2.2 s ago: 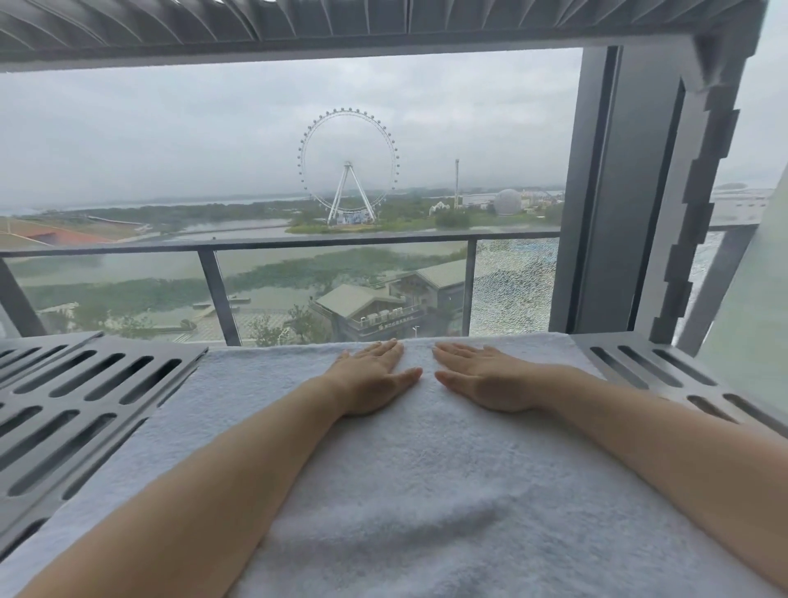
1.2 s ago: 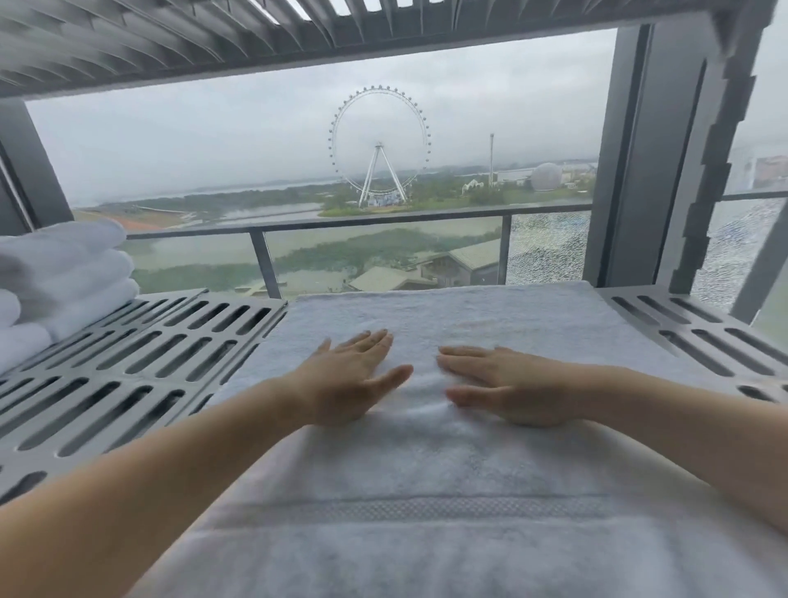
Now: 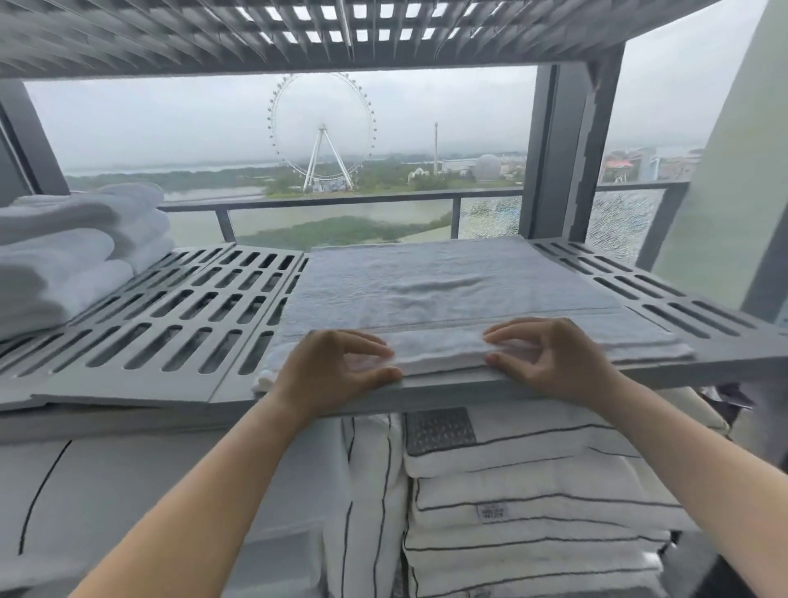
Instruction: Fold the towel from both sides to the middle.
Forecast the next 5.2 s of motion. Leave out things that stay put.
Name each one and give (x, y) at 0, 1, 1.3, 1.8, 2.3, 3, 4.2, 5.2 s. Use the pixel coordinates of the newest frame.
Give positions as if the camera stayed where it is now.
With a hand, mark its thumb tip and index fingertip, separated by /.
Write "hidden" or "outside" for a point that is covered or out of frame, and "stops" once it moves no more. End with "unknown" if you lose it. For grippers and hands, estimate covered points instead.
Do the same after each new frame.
white towel with woven border: (431, 302) (426, 305) (415, 303) (412, 304) (414, 304) (415, 306) (414, 310) (425, 306)
left hand: (402, 375)/(392, 354) (523, 346)/(526, 336) (546, 344)/(547, 342) (548, 347)/(550, 342) (557, 345)/(561, 319) (577, 351)/(570, 336) (608, 368)/(584, 360) (602, 354)/(585, 343)
right hand: (485, 364)/(484, 344) (569, 354)/(555, 318) (604, 340)/(596, 328) (617, 338)/(626, 331) (612, 337)/(625, 327) (612, 346)/(618, 335) (640, 360)/(638, 355) (643, 340)/(635, 340)

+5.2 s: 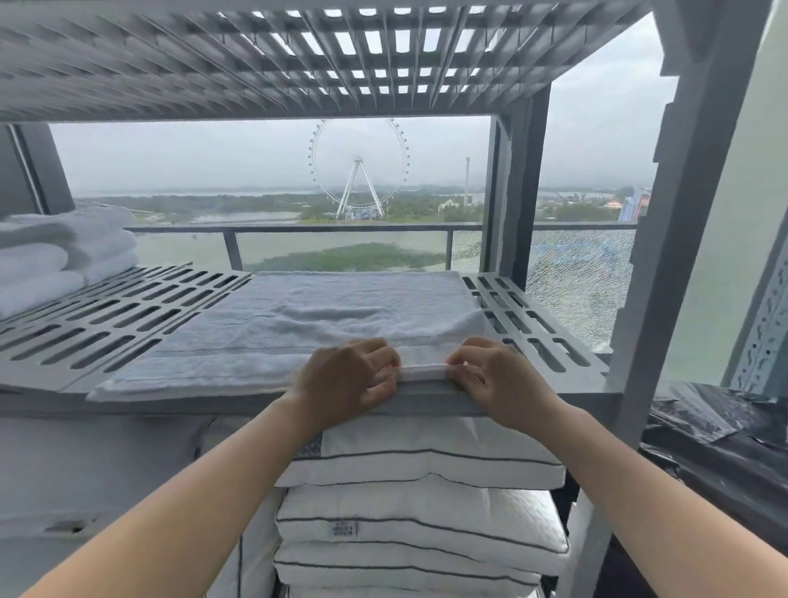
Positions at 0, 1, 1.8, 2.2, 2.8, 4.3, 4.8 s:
left hand: (401, 376)/(395, 366) (427, 379)/(438, 352) (433, 381)/(447, 359) (442, 383)/(444, 360) (476, 384)/(469, 372) (460, 386)/(459, 376) (467, 386)/(465, 378)
right hand: (445, 367)/(446, 367) (448, 326)/(433, 323) (398, 321)/(391, 317) (401, 316)/(396, 308) (482, 383)/(474, 373) (475, 397)/(488, 389) (485, 384)/(485, 379)

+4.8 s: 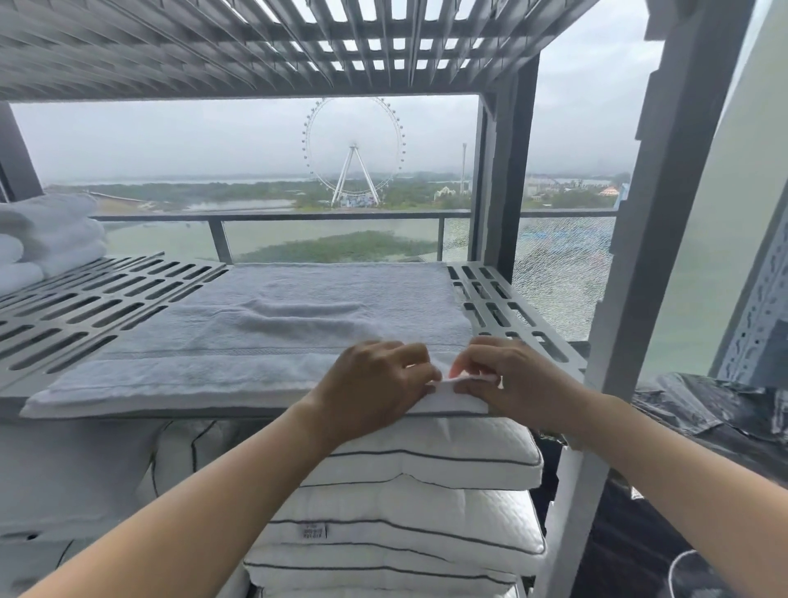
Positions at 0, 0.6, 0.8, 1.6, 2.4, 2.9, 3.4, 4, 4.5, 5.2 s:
white towel with woven border: (302, 329) (300, 331) (300, 331) (296, 333) (305, 330) (306, 330) (276, 326) (275, 326) (302, 330) (336, 356)
left hand: (433, 386)/(431, 377) (425, 392)/(428, 395) (428, 399)/(430, 390) (439, 374)/(416, 367) (436, 379)/(443, 369) (428, 372)/(444, 363) (405, 278)/(400, 273) (410, 285)/(402, 279) (433, 351)/(429, 355) (300, 317)/(302, 311)
right hand: (454, 383)/(453, 378) (461, 395)/(462, 384) (463, 382)/(460, 379) (443, 395)/(448, 379) (403, 324)/(392, 323) (403, 316)/(392, 306) (475, 305)/(454, 304) (448, 282)/(448, 285) (458, 297)/(426, 305) (331, 294)/(331, 293)

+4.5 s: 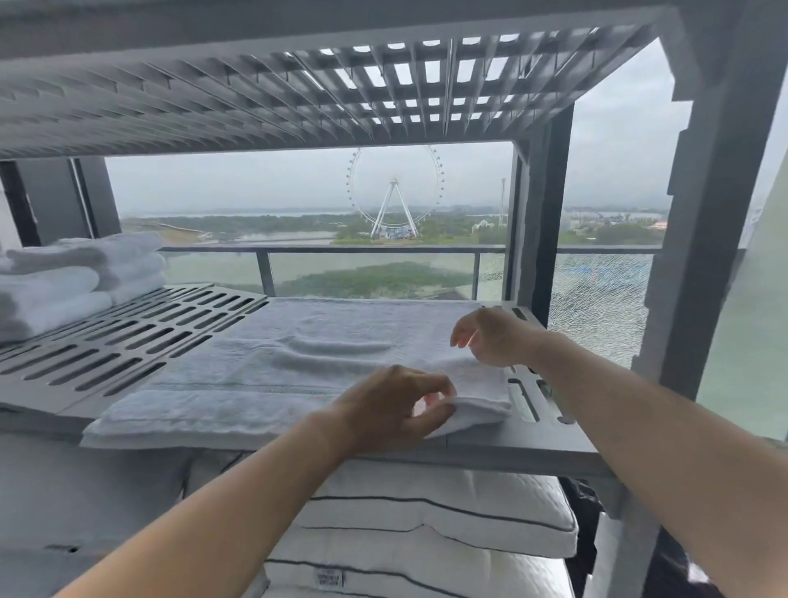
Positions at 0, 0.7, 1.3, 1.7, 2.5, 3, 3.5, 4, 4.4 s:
white towel with woven border: (332, 364) (364, 390) (382, 387) (382, 387) (382, 387) (382, 387) (382, 387) (367, 354) (362, 351)
left hand: (456, 400)/(451, 403) (329, 354)/(332, 348) (289, 355)/(291, 335) (295, 343)/(303, 329) (355, 329)/(361, 316) (376, 335)/(388, 321) (359, 343)/(369, 341) (279, 403)/(287, 390) (339, 395)/(347, 391)
right hand: (486, 341)/(453, 348) (360, 332)/(360, 331) (326, 342)/(334, 328) (317, 336)/(328, 322) (388, 313)/(387, 308) (394, 337)/(386, 326) (395, 331)/(393, 329) (362, 409)/(368, 395) (409, 398)/(408, 396)

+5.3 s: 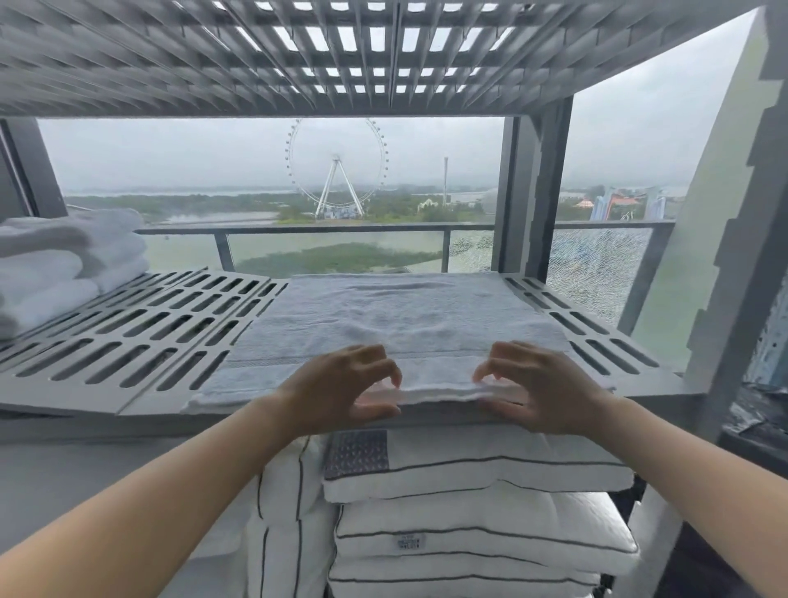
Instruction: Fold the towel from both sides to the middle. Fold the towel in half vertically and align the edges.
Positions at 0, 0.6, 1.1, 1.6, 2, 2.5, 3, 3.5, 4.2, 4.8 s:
white towel with woven border: (394, 330) (400, 322) (397, 332) (403, 335) (393, 334) (400, 337) (403, 338) (401, 338) (397, 333) (415, 323)
left hand: (400, 407)/(395, 383) (321, 307)/(328, 308) (332, 288)/(344, 290) (305, 299)/(307, 309) (328, 303)/(330, 305) (326, 312)/(315, 318) (376, 305)/(358, 311) (336, 308)/(307, 311) (308, 307)/(295, 303) (309, 337)/(335, 316)
right hand: (477, 400)/(480, 382) (481, 288)/(484, 298) (467, 295)/(462, 304) (452, 294)/(481, 301) (421, 298)/(422, 299) (411, 306)/(400, 305) (450, 298)/(472, 314) (461, 287)/(488, 306) (415, 287)/(435, 300) (390, 341)/(377, 324)

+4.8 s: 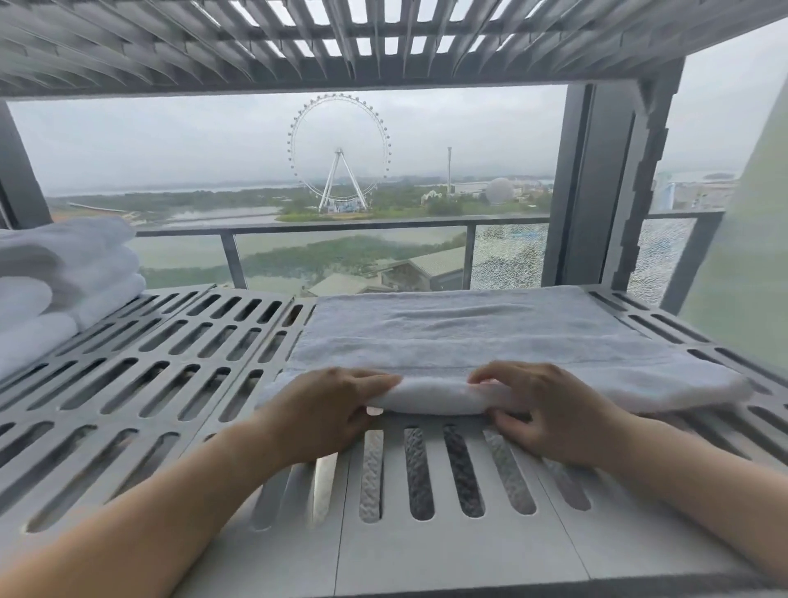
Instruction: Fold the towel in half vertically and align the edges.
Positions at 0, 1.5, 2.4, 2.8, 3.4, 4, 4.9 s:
white towel with woven border: (474, 349) (449, 360) (436, 359) (447, 361) (464, 362) (489, 359) (490, 365)
left hand: (370, 404)/(405, 369) (282, 350)/(287, 354) (297, 354)/(277, 367) (294, 355)/(278, 366) (404, 343)/(393, 355) (403, 345)/(389, 360) (449, 378)/(433, 350)
right hand: (493, 412)/(471, 384) (317, 355)/(332, 357) (303, 353)/(308, 357) (414, 332)/(447, 348) (502, 330)/(537, 350) (585, 322)/(613, 350) (572, 366)/(541, 345)

